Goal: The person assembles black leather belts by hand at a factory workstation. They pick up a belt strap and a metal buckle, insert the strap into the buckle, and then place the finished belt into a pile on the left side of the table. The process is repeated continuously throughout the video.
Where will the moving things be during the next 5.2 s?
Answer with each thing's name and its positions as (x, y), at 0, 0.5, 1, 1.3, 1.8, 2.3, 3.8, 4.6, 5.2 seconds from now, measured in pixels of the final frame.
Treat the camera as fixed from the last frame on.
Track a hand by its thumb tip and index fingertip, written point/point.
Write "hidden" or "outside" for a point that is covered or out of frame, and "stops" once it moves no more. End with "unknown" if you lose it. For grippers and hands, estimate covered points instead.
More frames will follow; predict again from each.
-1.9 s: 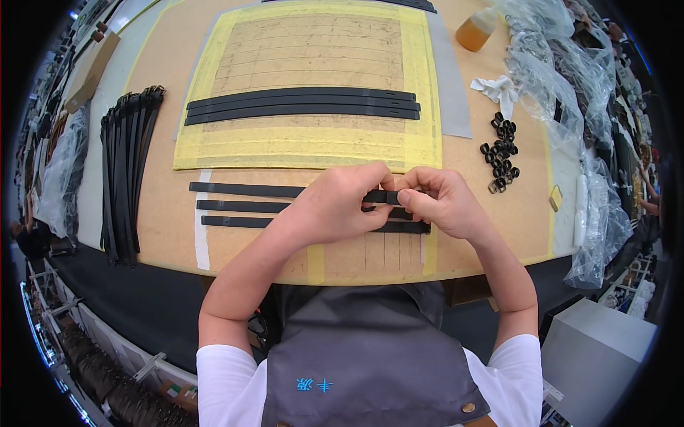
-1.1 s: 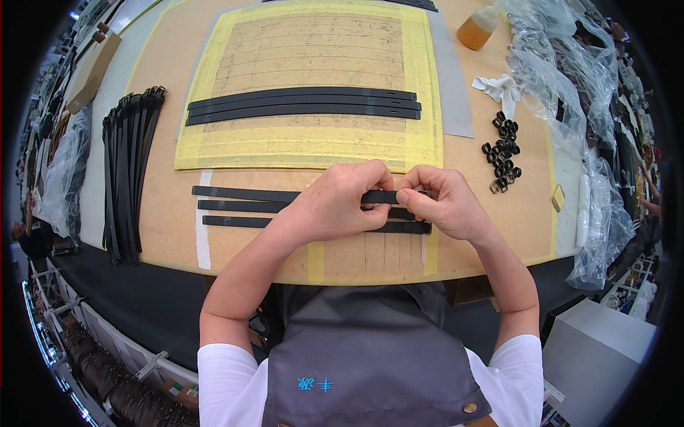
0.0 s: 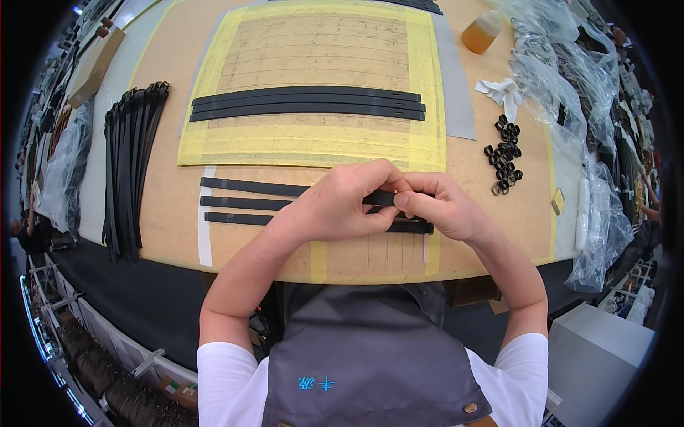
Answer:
black leather belt strap: (308, 108) (308, 108) (309, 122) (308, 153) (315, 152) (311, 156) (307, 179) (307, 188) (302, 190)
small black keeper loop: hidden hidden hidden hidden (462, 155) (431, 177) hidden (381, 189) (376, 199)
metal belt buckle: hidden hidden hidden hidden hidden (501, 192) (490, 195) (435, 200) (402, 210)
left hand: (389, 207)/(398, 191) (384, 188)/(394, 183) (387, 192)/(397, 180) (380, 172)/(382, 163) (387, 188)/(398, 167) (391, 181)/(403, 158) (389, 184)/(387, 169) (399, 203)/(396, 185) (386, 213)/(386, 196)
right hand: (395, 199)/(383, 203) (407, 152)/(413, 153) (403, 166)/(410, 157) (462, 151)/(470, 145) (464, 161)/(462, 152) (440, 175)/(434, 165) (495, 194)/(496, 190) (446, 194)/(442, 195) (416, 203)/(413, 203)

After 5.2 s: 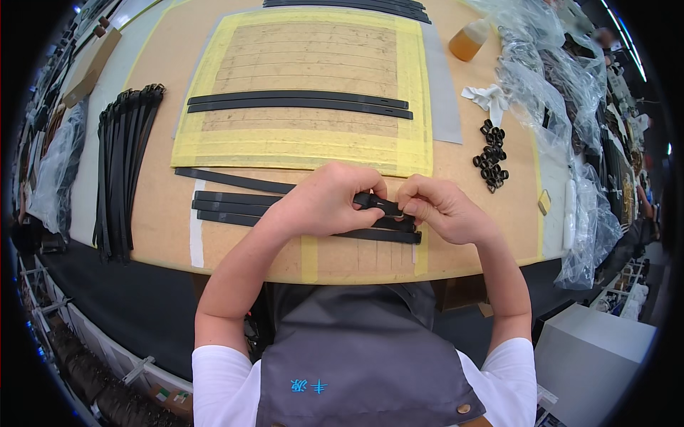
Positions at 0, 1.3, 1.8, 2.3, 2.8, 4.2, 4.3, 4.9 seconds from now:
black leather belt strap: (295, 190) (300, 184) (299, 193) (299, 189) (299, 193) (300, 192) (299, 192) (314, 192)
small black keeper loop: (366, 200) (371, 182) (378, 189) (385, 196) (382, 197) hidden hidden hidden
metal belt buckle: (391, 208) (394, 181) hidden hidden hidden hidden hidden hidden
left hand: (375, 213)/(375, 197) (382, 193)/(379, 173) (384, 210)/(388, 194) (376, 203)/(376, 187) (374, 203)/(374, 190) (376, 207)/(382, 196) (377, 209)/(384, 197) (351, 210)/(360, 196)
right hand: (404, 203)/(401, 204) (431, 171)/(418, 161) (390, 197)/(390, 196) (392, 197)/(397, 198) (391, 198)/(398, 199) (384, 201)/(389, 208) (383, 202)/(382, 211) (396, 215)/(397, 221)

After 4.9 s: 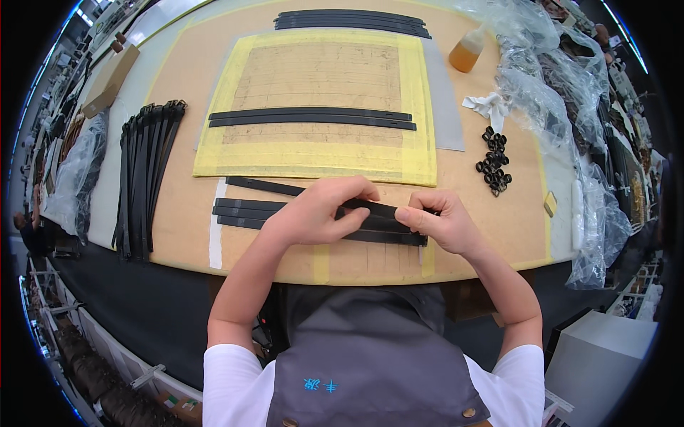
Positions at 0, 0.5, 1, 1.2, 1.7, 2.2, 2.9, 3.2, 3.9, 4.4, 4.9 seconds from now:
black leather belt strap: (325, 196) (323, 227) stops
black leather belt strap: (313, 120) (308, 126) (312, 191) (322, 184) (343, 209) (339, 197) (344, 202) (336, 200) (333, 197) (330, 199) (326, 197)
left hand: (359, 213)/(367, 201) (338, 228)/(337, 225) (377, 205)/(387, 190) (391, 190)/(398, 179) (415, 216)/(418, 198) (408, 209)/(413, 195) (414, 211)/(421, 190) (408, 208)/(413, 190) (409, 207)/(413, 189) (404, 202)/(403, 187) (405, 199)/(403, 185)
right hand: (400, 217)/(403, 223) (399, 147)/(407, 142) (433, 187)/(435, 188) (480, 168)/(486, 170) (456, 211)/(451, 199) (444, 211)/(447, 194) (503, 173)/(507, 166) (481, 174)/(481, 167) (491, 172)/(487, 166) (484, 183)/(483, 181) (469, 181)/(471, 176)

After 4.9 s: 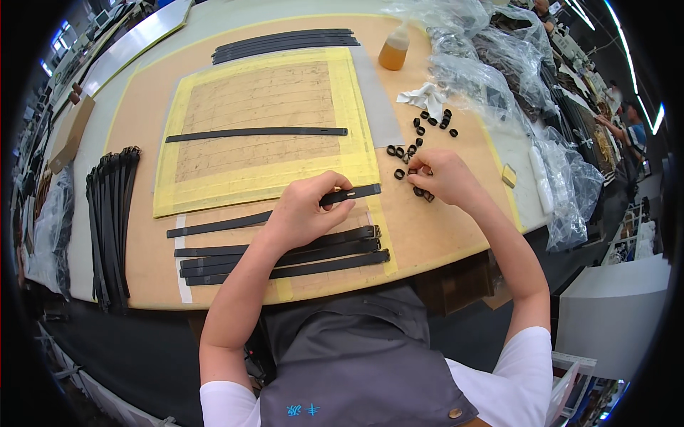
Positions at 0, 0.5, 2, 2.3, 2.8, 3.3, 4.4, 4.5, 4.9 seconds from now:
black leather belt strap: (274, 215) (274, 215) (257, 217) (258, 216) (267, 217) (272, 204) (266, 213) stops
small black keeper loop: hidden hidden (324, 195) (325, 198) (330, 193) (336, 187) (341, 199) stops
metal belt buckle: (414, 171) (419, 193) (338, 194) (335, 196) (340, 190) (346, 185) hidden hidden hidden
left hand: (350, 203)/(345, 189) (350, 203)/(345, 190) (337, 202)/(330, 189) (335, 204)/(331, 189) (346, 209)/(335, 199) (337, 196)/(329, 184) (337, 208)/(332, 191) stops
right hand: (417, 173)/(418, 168) (408, 199)/(406, 193) (345, 187)/(341, 188) (344, 195)/(339, 189) (341, 201)/(344, 190) (359, 167)/(350, 170) (344, 194)/(349, 199) stops

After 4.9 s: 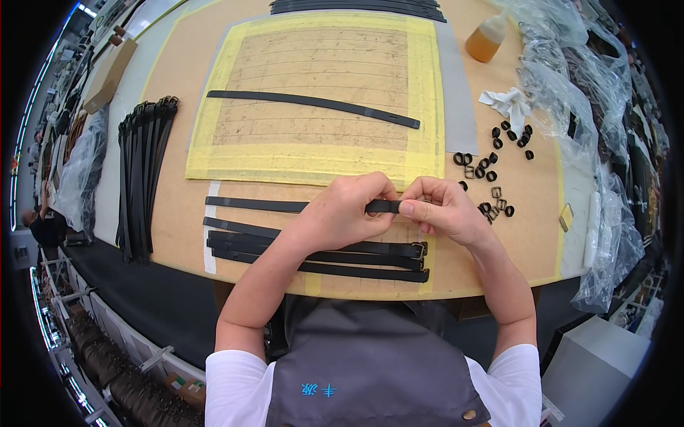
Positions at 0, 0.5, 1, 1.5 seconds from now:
right hand: (401, 205)/(403, 208) (399, 206)/(402, 208) (400, 208)/(403, 212) (398, 212)/(384, 211)

